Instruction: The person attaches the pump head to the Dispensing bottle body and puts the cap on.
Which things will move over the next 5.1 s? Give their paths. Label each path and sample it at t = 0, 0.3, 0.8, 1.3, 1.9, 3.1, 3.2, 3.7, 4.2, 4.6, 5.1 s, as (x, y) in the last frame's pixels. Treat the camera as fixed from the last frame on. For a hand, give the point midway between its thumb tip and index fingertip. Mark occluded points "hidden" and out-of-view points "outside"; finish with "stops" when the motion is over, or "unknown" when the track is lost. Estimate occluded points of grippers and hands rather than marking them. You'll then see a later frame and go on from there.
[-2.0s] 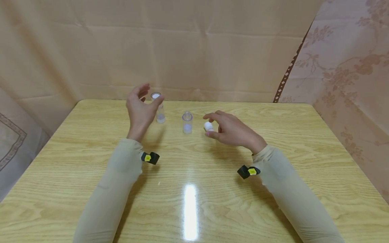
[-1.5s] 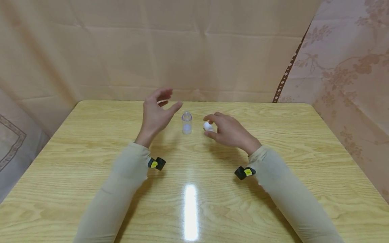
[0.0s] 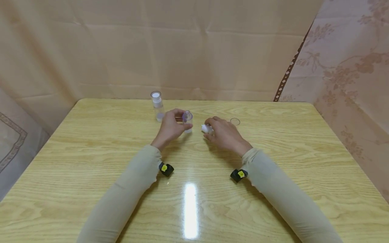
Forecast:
clear dispensing bottle body: (188, 122) (188, 121) (188, 116) (188, 110) (191, 111) (196, 120) stops
white pump head: (206, 128) (205, 130) (207, 131) (211, 119) (218, 108) (214, 111) (213, 112) (212, 113) stops
left hand: (190, 120) (191, 118) (192, 112) (194, 109) (194, 112) (201, 121) stops
right hand: (205, 130) (205, 131) (205, 132) (208, 121) (215, 111) (213, 113) (213, 113) (211, 115) (209, 116) (210, 117) (210, 113)

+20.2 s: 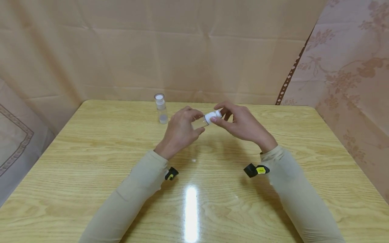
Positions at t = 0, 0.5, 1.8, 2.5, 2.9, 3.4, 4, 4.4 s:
transparent bottle cap: hidden hidden (234, 126) (235, 119) (231, 112) (226, 110) (219, 113) (215, 117)
right hand: (213, 116) (225, 116) (233, 126) (232, 119) (232, 110) (230, 105) (223, 109) (219, 111)

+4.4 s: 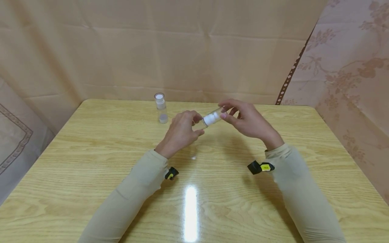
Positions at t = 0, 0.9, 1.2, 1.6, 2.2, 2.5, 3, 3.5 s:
transparent bottle cap: (215, 116) (212, 118) (212, 118) (213, 119) (212, 119) (211, 120) (211, 119) (206, 113)
right hand: (220, 111) (216, 116) (216, 115) (217, 115) (215, 116) (215, 116) (213, 117) (216, 110)

